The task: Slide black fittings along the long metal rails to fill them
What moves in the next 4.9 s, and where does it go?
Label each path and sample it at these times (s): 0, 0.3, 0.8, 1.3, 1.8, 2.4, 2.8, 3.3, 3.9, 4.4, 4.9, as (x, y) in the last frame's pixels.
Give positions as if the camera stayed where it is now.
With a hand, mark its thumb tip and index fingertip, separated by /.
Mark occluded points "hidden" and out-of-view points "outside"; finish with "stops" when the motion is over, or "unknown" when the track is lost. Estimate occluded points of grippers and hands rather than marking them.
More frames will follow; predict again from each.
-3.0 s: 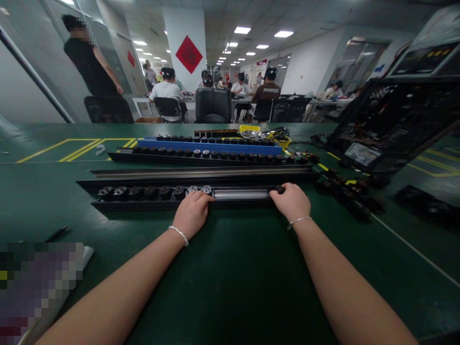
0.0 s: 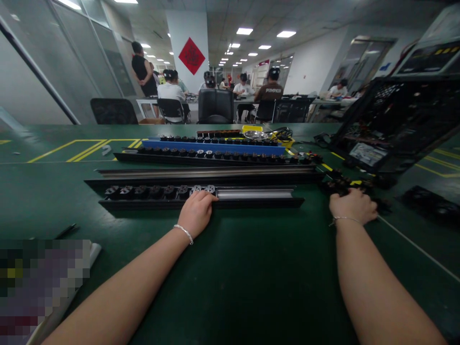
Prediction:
black round fitting with silver top: (211, 190) (211, 190) (213, 190) (215, 190) (218, 191) (223, 191) (224, 190) (229, 192) (233, 192) (239, 191) (242, 191)
left hand: (210, 202)/(217, 200) (205, 203)/(210, 202) (203, 202)/(208, 198) (202, 199)/(207, 199) (207, 200)/(210, 201) stops
right hand: (335, 194)/(346, 190) (281, 186)/(279, 182) (209, 193)/(213, 187) (211, 193)/(216, 189) (214, 193)/(220, 190) (220, 192)/(225, 190) (221, 192)/(225, 190) (224, 193)/(229, 189) (230, 192)/(234, 190) (235, 191)/(239, 189) (238, 191)/(242, 189)

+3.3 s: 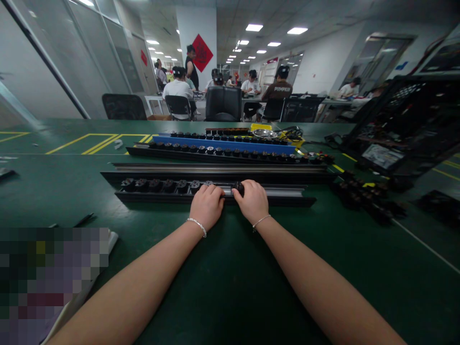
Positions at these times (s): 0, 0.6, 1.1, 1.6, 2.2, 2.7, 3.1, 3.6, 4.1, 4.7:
black round fitting with silver top: (239, 189) (244, 189) (250, 188) (253, 189) (256, 190) (260, 189) stops
right hand: (235, 189)/(240, 186) (241, 188)/(245, 187) (246, 188)/(250, 186) (249, 188)/(252, 186) (250, 190)/(254, 187) (255, 189)/(258, 186) stops

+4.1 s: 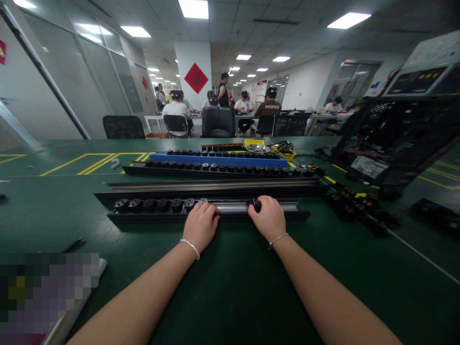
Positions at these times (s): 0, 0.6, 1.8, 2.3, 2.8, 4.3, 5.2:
black round fitting with silver top: (257, 204) (257, 205) (260, 204) (262, 204) (263, 204) (274, 204) (286, 203)
right hand: (253, 205)/(256, 203) (253, 205)/(256, 203) (257, 204)/(259, 203) (258, 205)/(261, 204) (260, 204)/(262, 204) (270, 204)/(273, 204) (281, 204)/(284, 207)

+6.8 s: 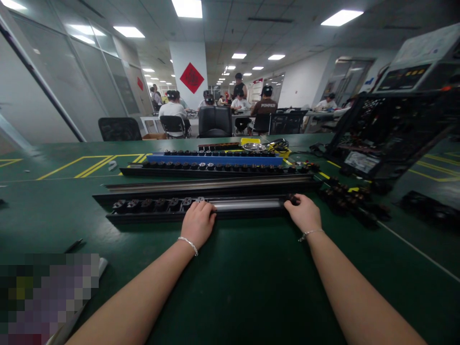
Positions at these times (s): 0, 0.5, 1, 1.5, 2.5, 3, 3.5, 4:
black round fitting with silver top: (295, 200) (301, 200) (315, 201) hidden hidden hidden hidden hidden
black round fitting with silver top: (200, 200) (200, 200) (200, 200) (200, 200) (201, 202) (203, 202) (206, 202) (209, 203)
left hand: (213, 213)/(215, 212) (213, 214)/(215, 212) (213, 213)/(215, 212) (213, 214)/(215, 212) (204, 206)/(198, 200) (205, 205)/(201, 202) (208, 205)/(204, 201) (211, 209)/(204, 204)
right hand: (288, 201)/(292, 198) (294, 201)/(297, 199) (308, 201)/(313, 201) (342, 219)/(350, 223) (288, 200)/(287, 194) stops

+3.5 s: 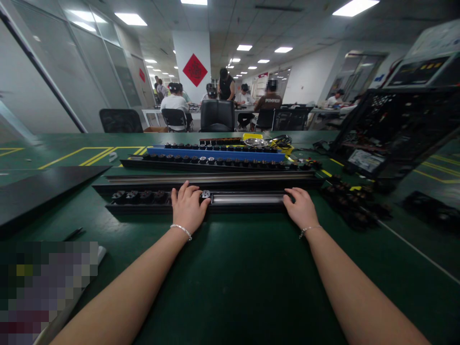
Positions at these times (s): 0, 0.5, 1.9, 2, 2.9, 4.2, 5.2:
black round fitting with silver top: (206, 196) (208, 196) (217, 197) (218, 197) (226, 197) (235, 197) (240, 197)
left hand: (207, 199)/(203, 194) (210, 203)/(203, 197) (213, 208)/(214, 203) (213, 209)/(214, 203) (217, 213)/(221, 201) (221, 217)/(226, 201) (218, 211)/(225, 203)
right hand: (286, 196)/(284, 190) (286, 196)/(284, 190) (286, 196)/(284, 190) (286, 196)/(284, 190) (287, 195)/(284, 190) (231, 198)/(234, 195) (238, 197)/(239, 194)

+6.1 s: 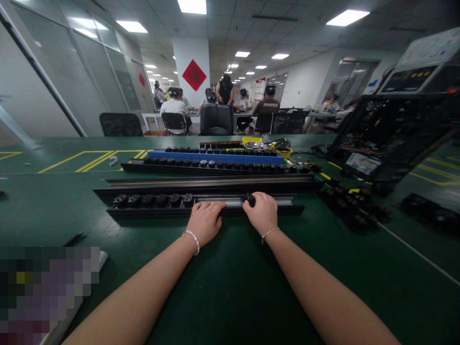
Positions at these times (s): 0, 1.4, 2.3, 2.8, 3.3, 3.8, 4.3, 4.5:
black round fitting with silver top: (251, 200) (253, 200) (256, 199) (264, 199) (268, 198) (273, 198) (277, 197) (277, 197)
left hand: (220, 217)/(227, 206) (212, 212)/(224, 205) stops
right hand: (248, 200)/(249, 198) (250, 200)/(251, 197) (254, 200)/(255, 198) (260, 199)/(262, 198) (264, 199)/(265, 200) (268, 198)/(270, 199) (272, 198)/(274, 198) (273, 198)/(274, 199)

